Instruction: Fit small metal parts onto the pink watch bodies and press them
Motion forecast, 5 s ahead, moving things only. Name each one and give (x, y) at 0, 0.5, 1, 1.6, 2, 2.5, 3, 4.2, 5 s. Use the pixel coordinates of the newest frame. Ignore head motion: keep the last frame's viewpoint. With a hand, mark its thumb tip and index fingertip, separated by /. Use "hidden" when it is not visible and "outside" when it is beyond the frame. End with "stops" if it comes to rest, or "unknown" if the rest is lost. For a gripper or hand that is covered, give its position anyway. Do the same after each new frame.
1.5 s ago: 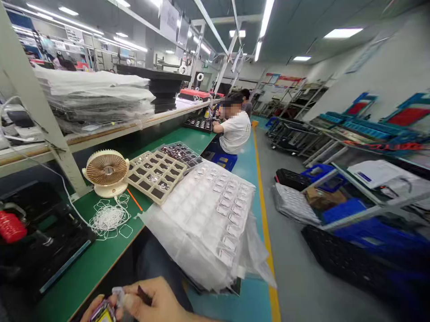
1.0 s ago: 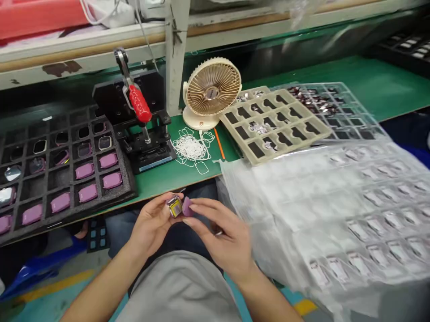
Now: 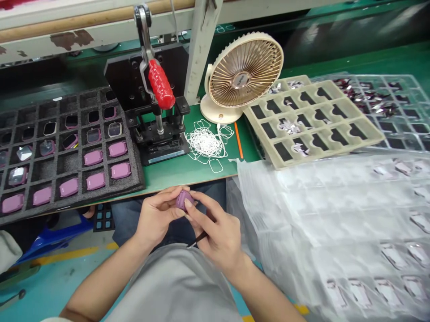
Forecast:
pink watch body: (183, 200) (182, 200) (190, 199) (176, 172) (176, 162) (173, 176) (164, 167) hidden hidden
pink watch body: hidden hidden hidden hidden hidden (156, 141) (162, 141) hidden (66, 165)
pink watch back cover: (185, 199) (183, 198) (190, 197) (176, 171) (176, 162) (173, 176) (164, 167) hidden hidden
black tweezers: (198, 240) (193, 216) (215, 193) (216, 159) (200, 151) (183, 143) (164, 147) hidden outside
red-handled press lever: (161, 85) (161, 85) (161, 85) (161, 85) (148, 69) outside outside outside outside
left hand: (187, 212)/(180, 190) (180, 200)/(177, 189) (189, 208)/(186, 185) (168, 176)/(180, 166) (167, 169)/(178, 157) (165, 180)/(174, 170) (159, 177)/(165, 164) (168, 153)/(165, 136) (166, 154)/(164, 136)
right hand: (194, 212)/(184, 201) (183, 210)/(182, 208) (196, 192)/(196, 208) (188, 149)/(186, 157) (142, 112)/(125, 86) (174, 135)/(166, 132) (165, 145)/(160, 138) (75, 156)/(64, 152) outside

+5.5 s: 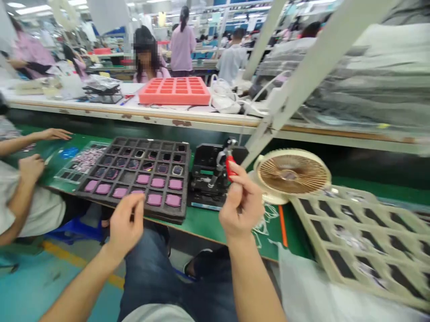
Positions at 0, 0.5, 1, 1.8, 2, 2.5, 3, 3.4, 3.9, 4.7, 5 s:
pink watch body: (112, 173) (108, 172) (103, 172) (182, 233) (181, 233) (182, 234) (183, 236) (188, 237) (198, 246) (208, 272) (212, 277)
black tweezers: (234, 162) (245, 230) (232, 234) (214, 263) (212, 264) (212, 266) (216, 279) (249, 269) (284, 235) (396, 273) (386, 270)
left hand: (139, 206)/(143, 197) (119, 173)/(114, 169) (102, 170)/(109, 165) (188, 234)/(190, 228) (187, 235)/(189, 228) (192, 236)/(193, 228) (192, 238)/(194, 228) (188, 232)/(194, 227) (203, 246)/(204, 239) (214, 282)/(206, 267) (220, 285)/(210, 270)
right hand: (238, 187)/(232, 175) (265, 212)/(243, 214) (214, 224)/(216, 217) (193, 248)/(189, 239) (193, 248)/(188, 239) (193, 250)/(190, 242) (192, 251)/(189, 244) (231, 240)/(232, 233) (268, 214)/(260, 216) (375, 270)/(385, 271) (368, 267)/(378, 268)

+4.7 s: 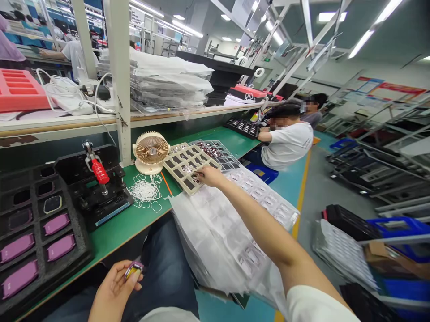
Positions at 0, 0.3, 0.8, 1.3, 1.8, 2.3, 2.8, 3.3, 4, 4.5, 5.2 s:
pink watch body: (134, 269) (140, 268) (142, 264) (144, 264) (145, 258) (144, 258) (142, 262) (154, 257) (146, 268) (142, 266) (128, 262)
pink watch back cover: hidden hidden hidden hidden hidden hidden hidden hidden hidden (149, 254) (130, 259)
black tweezers: (200, 174) (198, 174) (199, 174) (197, 177) (198, 175) (165, 243) (159, 238) (198, 219) (238, 173) (169, 253) hidden
left hand: (141, 271)/(134, 264) (145, 268)/(138, 263) (148, 264)/(141, 260) (151, 265)/(142, 260) (150, 259)/(147, 252) (142, 259)/(143, 244) (141, 262)/(144, 246) (159, 258)/(151, 241) (146, 260)/(149, 253) (137, 268)/(139, 247) (125, 271)/(120, 251)
right hand: (196, 177)/(198, 175) (195, 178)/(197, 175) (196, 177)/(197, 176) (196, 180)/(193, 179) (189, 179)/(188, 181) (152, 252)/(144, 253) (146, 261)/(148, 255) (190, 219)/(193, 225) (235, 178)/(238, 179) (152, 257)/(148, 255) (136, 271)/(131, 262)

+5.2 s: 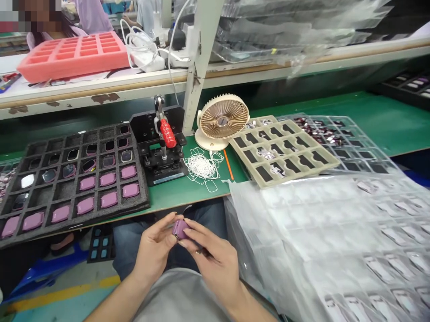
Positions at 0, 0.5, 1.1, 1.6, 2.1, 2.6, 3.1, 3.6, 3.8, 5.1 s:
pink watch body: hidden hidden hidden hidden hidden (161, 167) (167, 166) (190, 180) (146, 187) (66, 189)
pink watch body: (179, 230) (175, 221) (178, 228) (187, 228) (179, 182) (176, 196) (167, 182) hidden hidden hidden
pink watch back cover: hidden hidden hidden hidden hidden (161, 167) (167, 166) (189, 179) (146, 187) (66, 189)
pink watch back cover: (181, 229) (176, 221) (179, 226) (187, 227) (179, 182) (176, 196) (167, 182) hidden hidden hidden
black tweezers: hidden hidden (189, 239) (198, 212) (189, 190) (180, 169) (169, 171) (200, 190) (158, 196) hidden
red-handled press lever: (168, 133) (168, 133) (168, 133) (168, 133) (164, 133) (145, 74) (145, 74) (145, 74) (145, 74) (167, 120)
left hand: (175, 236)/(172, 216) (173, 227)/(170, 214) (174, 228)/(169, 214) (179, 228)/(190, 223) (175, 187)/(182, 182) (172, 198)/(180, 190) (164, 191)/(170, 179) (168, 175)/(170, 161) unknown
right hand: (185, 241)/(182, 232) (186, 236)/(176, 226) (181, 233)/(181, 236) (188, 214)/(195, 233) (172, 152)/(168, 129) (176, 161)/(169, 159) (173, 169)/(164, 162) (190, 187)/(190, 174) (146, 195)/(141, 180) (168, 124)/(152, 112)

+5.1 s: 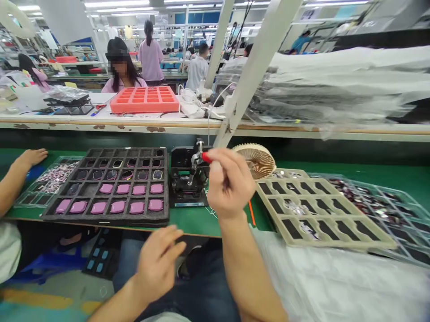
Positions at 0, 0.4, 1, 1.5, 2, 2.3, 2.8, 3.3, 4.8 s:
pink watch body: (73, 189) (69, 186) (70, 189) (160, 229) (159, 233) (159, 232) (168, 232) (183, 240) (197, 262)
black tweezers: hidden hidden (208, 236) (186, 253) (188, 253) (187, 254) (215, 252) (248, 215) (310, 220)
red-handled press lever: (207, 157) (203, 166) stops
left hand: (166, 243)/(182, 233) (73, 189)/(69, 185) (67, 187)/(76, 180) (165, 229)/(165, 218) (164, 230)/(165, 218) (165, 231)/(165, 218) (168, 229)/(173, 221) (180, 234)/(186, 228) (199, 254)/(198, 248)

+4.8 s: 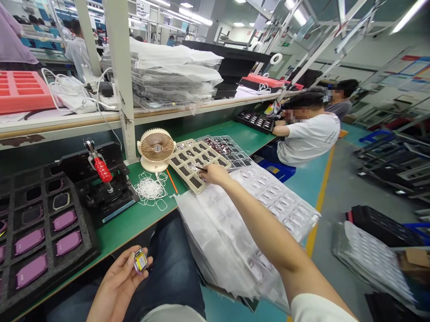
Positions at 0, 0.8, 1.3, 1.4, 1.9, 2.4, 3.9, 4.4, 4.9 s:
pink watch body: (140, 260) (140, 246) (134, 254) (134, 254) (136, 252) (143, 258) (163, 273) (141, 266) (139, 265)
pink watch back cover: hidden hidden hidden hidden hidden hidden (166, 256) (151, 259) (141, 263)
black tweezers: (202, 170) (173, 232) (159, 265) (161, 267) (159, 261) (166, 253) (188, 251) (175, 270) (161, 284)
left hand: (138, 254)/(138, 247) (134, 243)/(135, 241) (132, 256)/(129, 252) (133, 256)/(129, 252) (136, 256)/(130, 246) (141, 266)/(138, 249) (159, 271)/(164, 255) (139, 275)/(140, 252) (139, 275)/(138, 250)
right hand: (200, 174)/(205, 173) (162, 230)/(157, 223) (147, 261)/(141, 264) (147, 261)/(142, 264) (146, 258)/(143, 260) (146, 270)/(147, 246) (170, 255)/(168, 258) (156, 270)/(154, 258) (149, 275)/(141, 265)

